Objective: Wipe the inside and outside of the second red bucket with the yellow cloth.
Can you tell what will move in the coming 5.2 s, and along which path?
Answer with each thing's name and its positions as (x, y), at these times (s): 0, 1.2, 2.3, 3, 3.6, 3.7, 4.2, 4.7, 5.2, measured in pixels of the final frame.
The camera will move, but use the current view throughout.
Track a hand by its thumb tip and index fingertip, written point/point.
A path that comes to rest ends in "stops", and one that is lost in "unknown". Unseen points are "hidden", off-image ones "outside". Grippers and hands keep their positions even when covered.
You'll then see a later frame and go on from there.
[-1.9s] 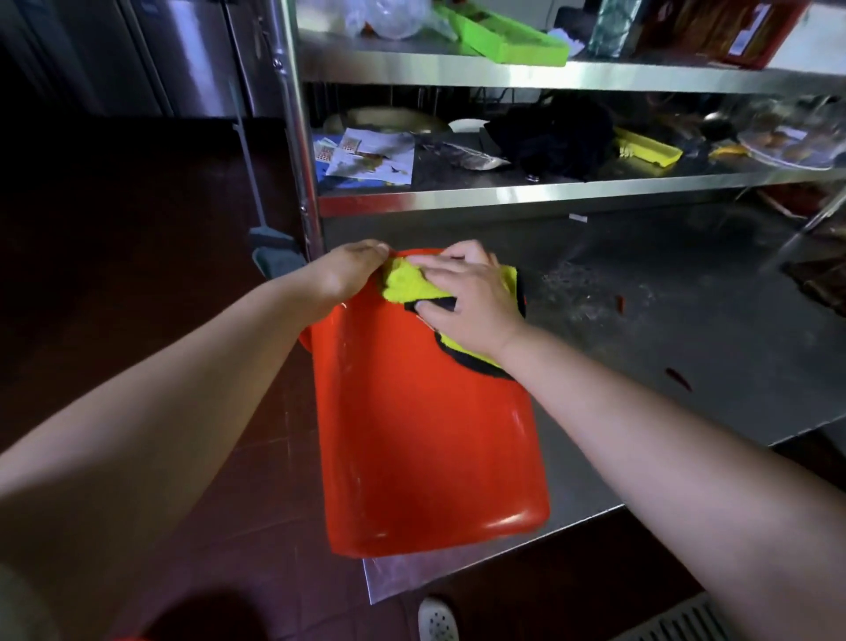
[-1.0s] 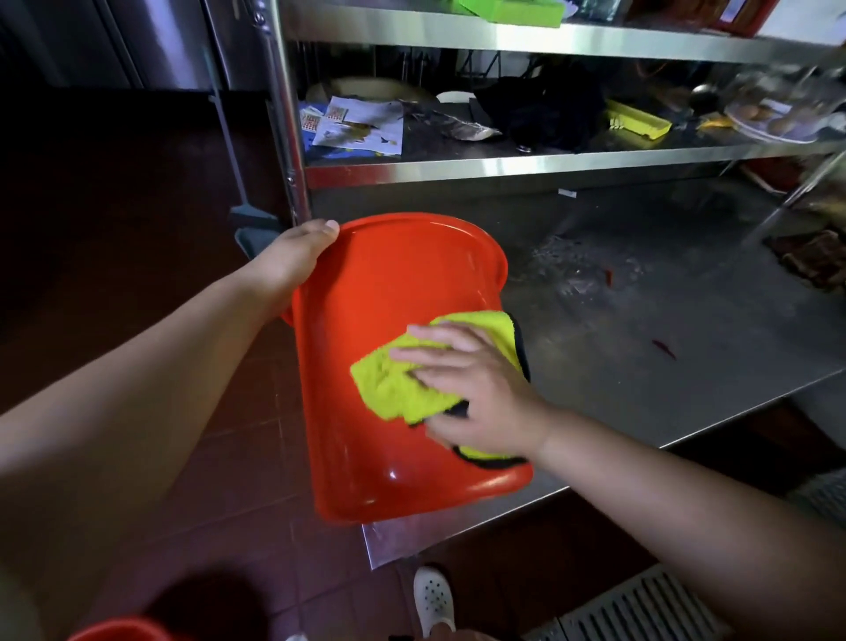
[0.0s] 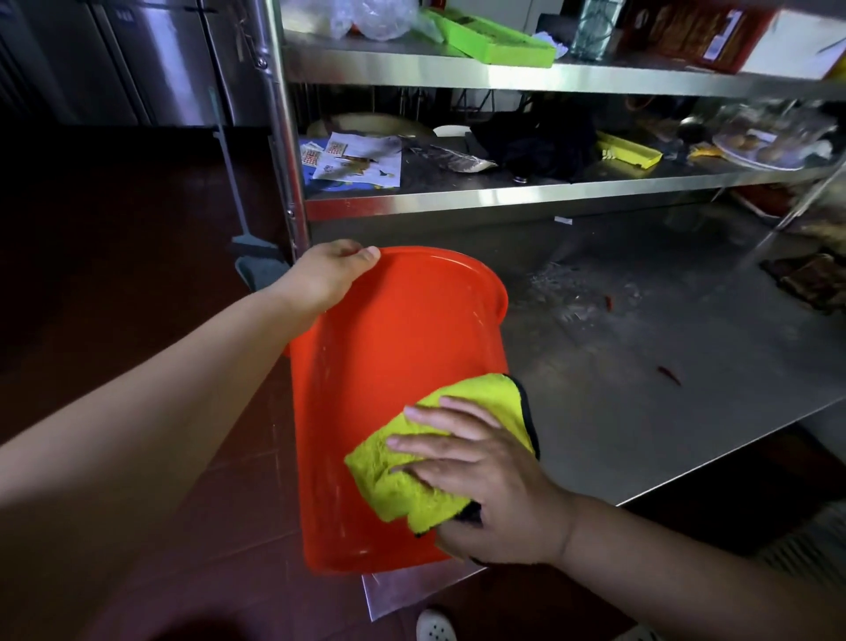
red plastic bucket with label: (399, 407) (402, 397) (369, 405) (423, 407) (406, 405) (406, 403) (407, 396) (406, 396) (415, 396)
yellow cloth with black edge: (443, 449) (438, 432) (393, 414) (451, 310) (425, 444) (426, 429) (430, 313) (437, 441) (450, 308)
left hand: (377, 245)/(380, 251) (388, 242)/(389, 256) (358, 242)/(351, 255) (361, 261)/(361, 280) (366, 259)/(376, 263) (368, 253)/(373, 267) (342, 258)/(341, 276) (384, 247)/(382, 263) (379, 241)/(374, 256)
right hand: (433, 509)/(407, 477) (424, 485)/(398, 453) (370, 468)/(350, 434) (428, 310)/(412, 281) (410, 513)/(386, 485) (414, 487)/(393, 458) (406, 328)/(398, 312) (426, 498)/(404, 474) (431, 315)/(422, 301)

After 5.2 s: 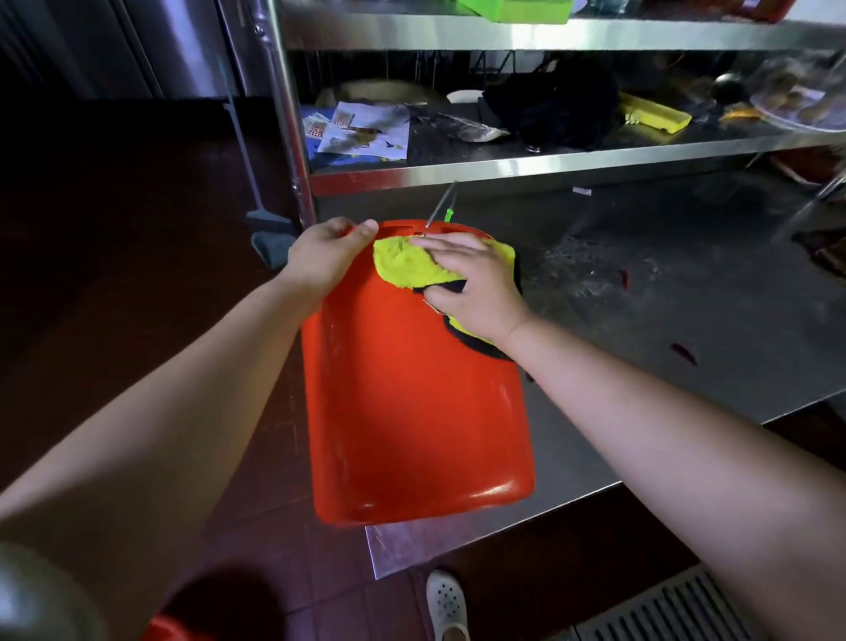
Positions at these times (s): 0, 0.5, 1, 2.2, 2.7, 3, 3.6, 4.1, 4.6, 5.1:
red plastic bucket with label: (415, 373) (406, 380) (412, 384) (402, 385) (383, 376) (381, 371) (386, 374) (371, 375) (384, 370) (372, 369)
yellow cloth with black edge: (449, 286) (449, 433) (460, 297) (441, 287) (404, 404) (409, 413) (404, 307) (405, 409) (404, 276) (414, 435)
left hand: (377, 218)/(375, 232) (359, 232)/(357, 252) (355, 231)/(356, 251) (369, 222)/(365, 244) (312, 235)/(312, 228) (321, 232)/(317, 224) (299, 238)/(310, 249) (332, 226)/(337, 235) (332, 220)/(334, 244) (311, 224)/(316, 249)
right hand: (431, 293)/(422, 278) (442, 477)/(428, 461) (445, 303)/(430, 278) (414, 296)/(402, 267) (384, 462)/(369, 436) (396, 466)/(380, 440) (374, 338)/(369, 318) (392, 462)/(386, 434) (376, 287)/(362, 264) (403, 486)/(392, 460)

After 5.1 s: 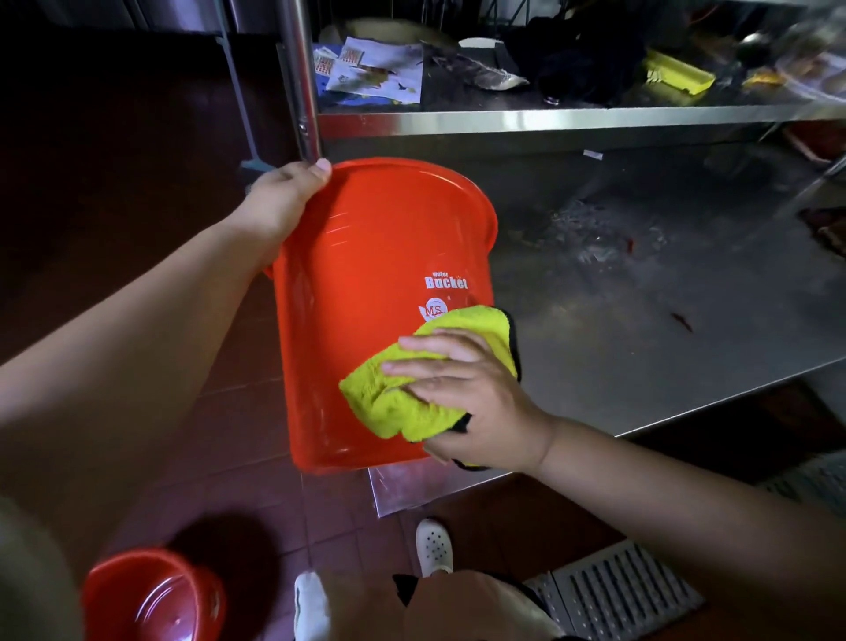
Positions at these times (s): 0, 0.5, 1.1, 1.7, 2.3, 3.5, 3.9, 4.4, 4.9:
red plastic bucket with label: (386, 315) (400, 310) (397, 315) (391, 311) (373, 309) (409, 293) (414, 296) (395, 299) (407, 284)
yellow cloth with black edge: (431, 375) (429, 213) (418, 358) (428, 215) (418, 312) (449, 340) (436, 192) (450, 328) (420, 188)
left hand: (329, 158)/(334, 186) (312, 162)/(324, 188) (369, 151)/(379, 164) (356, 148)/(359, 169) (307, 157)/(311, 175) (372, 143)/(372, 148) (359, 144)/(352, 150) (318, 162)/(330, 183) (301, 168)/(317, 186)
right hand: (418, 423)/(409, 398) (408, 208)/(395, 170) (402, 410)/(380, 385) (400, 214)/(388, 177) (399, 333)/(393, 317) (442, 390)/(419, 369) (419, 204)/(397, 169) (444, 362)/(426, 346) (406, 194)/(389, 169)

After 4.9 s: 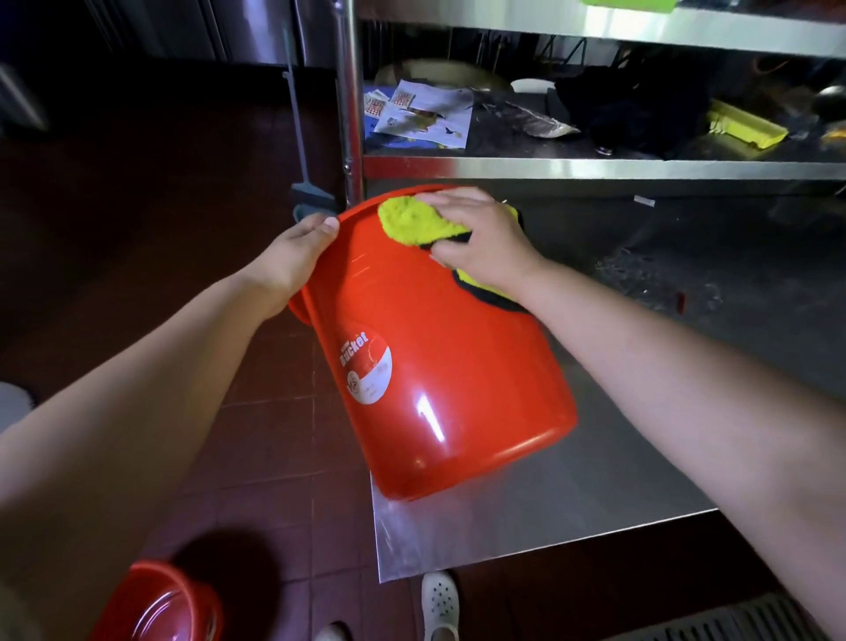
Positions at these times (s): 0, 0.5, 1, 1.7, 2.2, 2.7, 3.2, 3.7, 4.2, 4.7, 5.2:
red plastic bucket with label: (432, 341) (424, 339) (464, 374) (447, 376) (447, 372) (444, 374) (444, 378) (409, 372) (398, 373) (394, 379) (392, 386)
yellow cloth with black edge: (455, 244) (482, 372) (501, 296) (487, 447) (485, 286) (495, 412) (495, 294) (457, 439) (442, 278) (463, 457) (466, 297)
left hand: (336, 217)/(350, 236) (360, 206)/(374, 199) (418, 216)/(413, 217) (408, 221)/(410, 224) (393, 219)/(388, 242) (384, 223)/(395, 240) (349, 227)/(347, 225) (414, 216)/(382, 229) (363, 211)/(353, 214) (361, 213)/(358, 221) (325, 225)/(324, 222)
right hand: (440, 250)/(425, 223) (458, 420)/(444, 390) (466, 312)/(462, 277) (459, 506)/(431, 468) (451, 291)/(442, 253) (468, 445)/(463, 424) (467, 304)/(454, 276) (438, 486)/(415, 460) (417, 278)/(400, 244) (455, 476)/(427, 454) (452, 278)/(443, 244)

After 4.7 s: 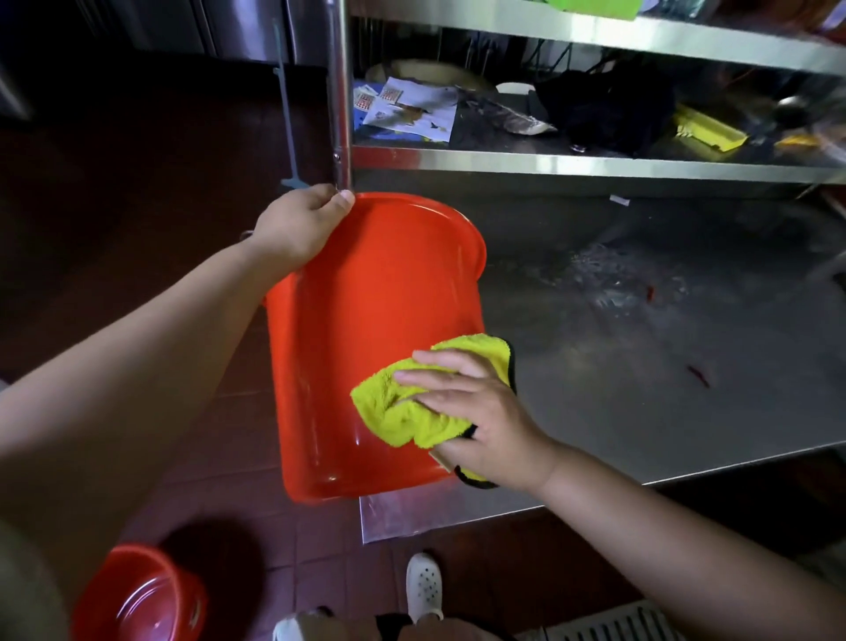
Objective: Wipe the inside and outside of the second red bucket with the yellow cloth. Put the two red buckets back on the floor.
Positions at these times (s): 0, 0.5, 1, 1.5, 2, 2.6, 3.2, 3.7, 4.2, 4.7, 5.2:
red plastic bucket with label: (378, 346) (381, 358) (410, 369) (409, 366) (399, 366) (382, 366) (316, 400) (186, 495) (167, 522) (177, 435) (222, 438)
yellow cloth with black edge: (436, 397) (448, 270) (429, 314) (476, 336) (494, 381) (468, 433) (497, 379) (453, 447) (452, 430) (452, 430) hidden
left hand: (348, 190)/(346, 200) (315, 202)/(314, 201) (382, 200)/(373, 208) (371, 224)/(346, 228) (358, 255)/(336, 242) (348, 265)/(326, 268) (245, 315)/(211, 322) (114, 465)/(93, 442) (105, 528)/(113, 494) (95, 472)/(114, 473) (191, 502)/(186, 477)
right hand: (431, 424)/(406, 404) (432, 253)/(424, 222) (377, 352)/(359, 306) (431, 333)/(430, 289) (442, 386)/(450, 331) (410, 469)/(399, 420) (484, 361)/(472, 350) (438, 433)/(430, 415) (299, 438)/(279, 432) (193, 423)/(203, 431) (245, 449)/(254, 445)

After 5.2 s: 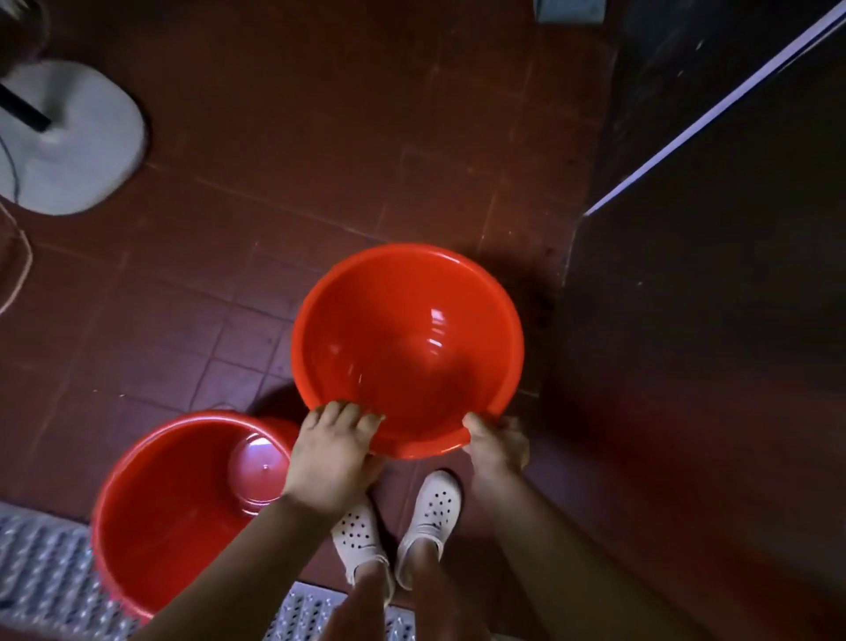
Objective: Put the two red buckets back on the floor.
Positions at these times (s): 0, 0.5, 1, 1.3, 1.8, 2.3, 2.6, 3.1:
red plastic bucket with label: (407, 349) (412, 329) (484, 303) (496, 292) (504, 291) stops
red plastic bucket: (201, 509) (201, 509) (201, 509) (201, 509) (201, 509) (202, 514) (210, 503) (342, 470)
left hand: (377, 488)/(373, 435) (372, 394)/(355, 369) (446, 375)/(450, 363) (469, 371)/(461, 354) (351, 449)/(357, 429) (125, 602)/(122, 560) (121, 616)/(113, 576) (266, 566)/(261, 525)
right hand: (460, 414)/(475, 415) (465, 385)/(481, 381) (501, 380)/(517, 366) (517, 372)/(525, 368) (464, 440)/(461, 427) (289, 532)/(310, 523) (285, 538)/(305, 531) (420, 529)/(430, 511)

